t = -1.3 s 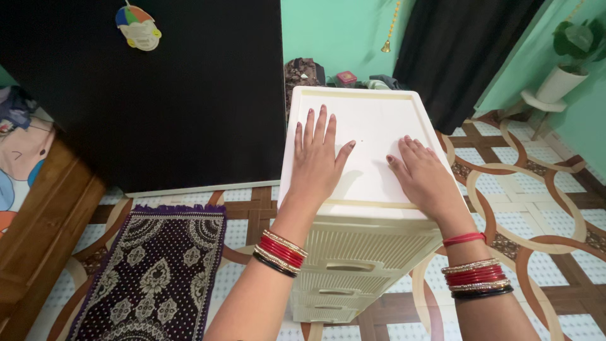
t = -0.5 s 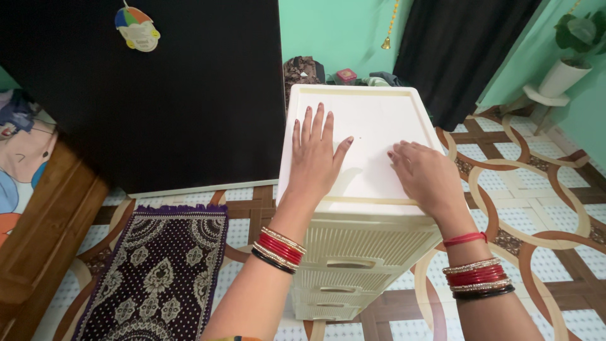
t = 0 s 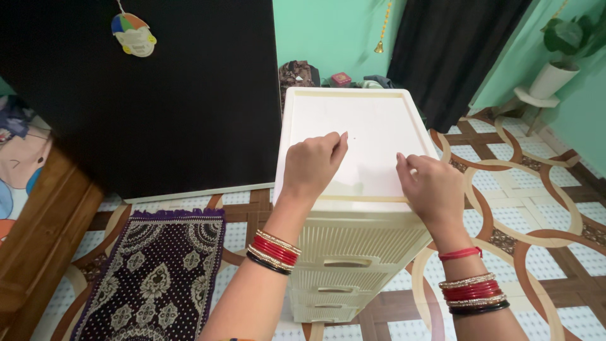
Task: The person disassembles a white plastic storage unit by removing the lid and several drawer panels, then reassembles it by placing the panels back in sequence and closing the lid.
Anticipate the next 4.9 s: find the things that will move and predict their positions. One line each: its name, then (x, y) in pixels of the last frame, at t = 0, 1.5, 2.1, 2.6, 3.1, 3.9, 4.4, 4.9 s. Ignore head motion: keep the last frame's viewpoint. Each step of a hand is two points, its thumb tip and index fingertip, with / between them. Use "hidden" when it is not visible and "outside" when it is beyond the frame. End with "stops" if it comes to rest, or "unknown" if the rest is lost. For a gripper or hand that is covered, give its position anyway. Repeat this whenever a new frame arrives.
white ribbed panel with handle: (352, 241) (352, 241) (352, 241) (352, 241) (352, 241) (341, 256) (336, 268) (362, 266)
left hand: (347, 136)/(334, 154) (317, 216)/(286, 158) (310, 212)/(278, 163) (306, 211)/(276, 166) (336, 224)/(299, 157) (386, 211)/(411, 192) stops
right hand: (400, 158)/(407, 174) (313, 211)/(319, 197) (315, 197)/(319, 180) (318, 209)/(319, 191) (472, 200)/(472, 187) (343, 241)/(357, 209) (318, 256)/(329, 223) (293, 249)/(304, 233)

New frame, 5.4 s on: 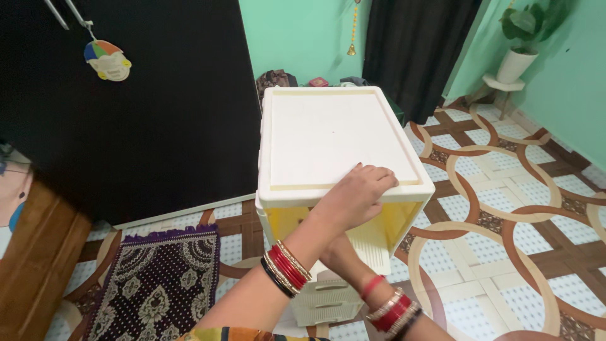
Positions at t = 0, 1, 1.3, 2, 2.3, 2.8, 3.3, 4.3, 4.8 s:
white square plastic lid: (334, 135) (330, 134) (328, 133) (324, 129) (324, 130) (320, 130) (319, 132) (322, 129) (327, 132)
white ribbed panel with handle: (355, 244) (339, 240) stops
left hand: (377, 204)/(393, 186) (414, 192)/(411, 175) (405, 192)/(405, 175) (294, 197)/(277, 142) (291, 199)/(236, 143) (256, 148)/(243, 156) (372, 191)/(403, 165) (374, 183)/(406, 166) (308, 197)/(333, 153)
right hand: (303, 237)/(299, 216) (403, 204)/(409, 200) (400, 202)/(406, 197) (405, 198)/(400, 176) (410, 197)/(402, 179) (402, 180)/(398, 179) (400, 207)/(396, 183) (412, 211)/(398, 189) (388, 102)/(385, 102)

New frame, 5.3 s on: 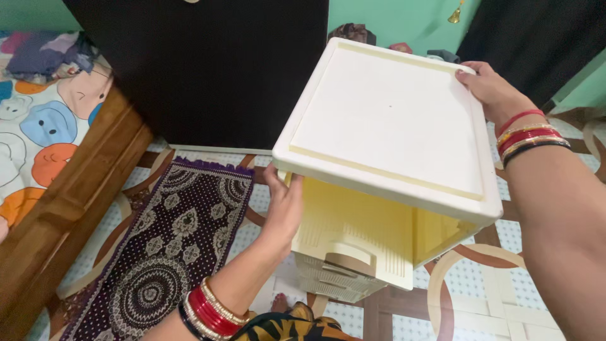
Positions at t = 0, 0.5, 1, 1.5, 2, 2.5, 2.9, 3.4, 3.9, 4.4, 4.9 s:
white square plastic lid: (390, 110) (415, 116) (435, 122) (420, 134) (407, 128) (403, 120) (405, 119) (412, 117) (413, 123) (414, 117) (417, 111)
white plastic storage unit: (360, 237) (366, 235) (386, 225) (385, 225) (396, 231) stops
left hand: (298, 173)/(275, 171) (302, 136)/(291, 133) (323, 81)/(306, 79) (335, 85)/(331, 93) (318, 105)/(332, 117) (326, 98)/(331, 105) (328, 96)/(334, 102) (332, 93)/(336, 98) (334, 132)/(337, 138) (334, 193)/(330, 156) (339, 165)/(335, 143)
right hand: (450, 66)/(457, 61) (502, 92)/(510, 87) (566, 158)/(570, 157) (546, 225)/(549, 202) (529, 212)/(530, 195) (520, 203)/(518, 190) (521, 201)/(519, 189) (529, 201)/(527, 192) (530, 201)/(526, 193) (531, 193)/(529, 185) (528, 188)/(525, 178)

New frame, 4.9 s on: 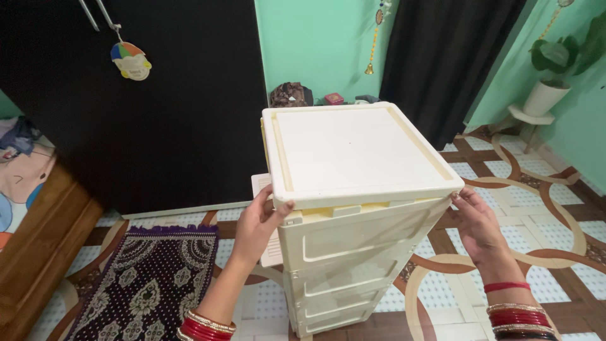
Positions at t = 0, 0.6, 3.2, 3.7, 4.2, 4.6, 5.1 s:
white square plastic lid: (351, 146) (358, 139) (374, 130) (366, 121) (289, 106) (200, 110) (114, 138)
left hand: (292, 202)/(287, 184) (294, 156)/(300, 150) (316, 150)/(314, 151) (306, 152)/(301, 148) (228, 159)/(222, 148) (163, 176)/(151, 173) (161, 181)/(169, 178)

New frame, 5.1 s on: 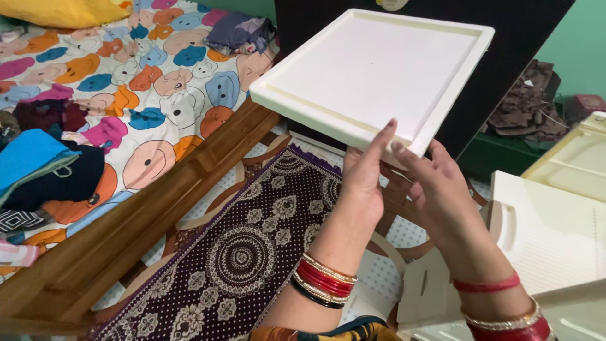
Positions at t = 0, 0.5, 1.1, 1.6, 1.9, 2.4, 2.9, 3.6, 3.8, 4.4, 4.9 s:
white square plastic lid: (372, 68) (351, 105) (325, 110) (297, 124) (286, 127) (270, 125) (264, 126) (174, 72) (150, 74) (143, 79) (143, 79)
left hand: (392, 129)/(388, 126) (298, 128)/(315, 129) (294, 148)/(298, 145) (283, 170)/(285, 163) (272, 174)/(271, 169) (226, 170)/(231, 165) (118, 168)/(133, 160) (45, 133)/(63, 129) (46, 130)/(65, 126) (77, 136)/(95, 131) (108, 168)/(133, 154)
right hand: (407, 150)/(403, 135) (429, 144)/(414, 148) (462, 180)/(455, 169) (358, 175)/(345, 172) (335, 159)/(323, 156) (302, 148)/(300, 147) (287, 133)/(290, 136) (198, 80)/(198, 90) (188, 91)/(193, 108) (208, 105)/(199, 103) (279, 137)/(263, 126)

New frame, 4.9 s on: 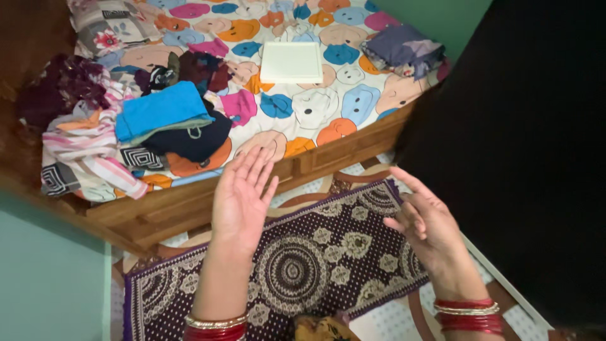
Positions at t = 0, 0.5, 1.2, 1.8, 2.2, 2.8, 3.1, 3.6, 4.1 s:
left hand: (237, 157)/(259, 145) (255, 197)/(277, 172) outside/(294, 323) outside outside outside outside/(507, 321) outside outside
right hand: (407, 194)/(392, 170) (468, 225)/(453, 185) outside outside outside outside outside outside outside

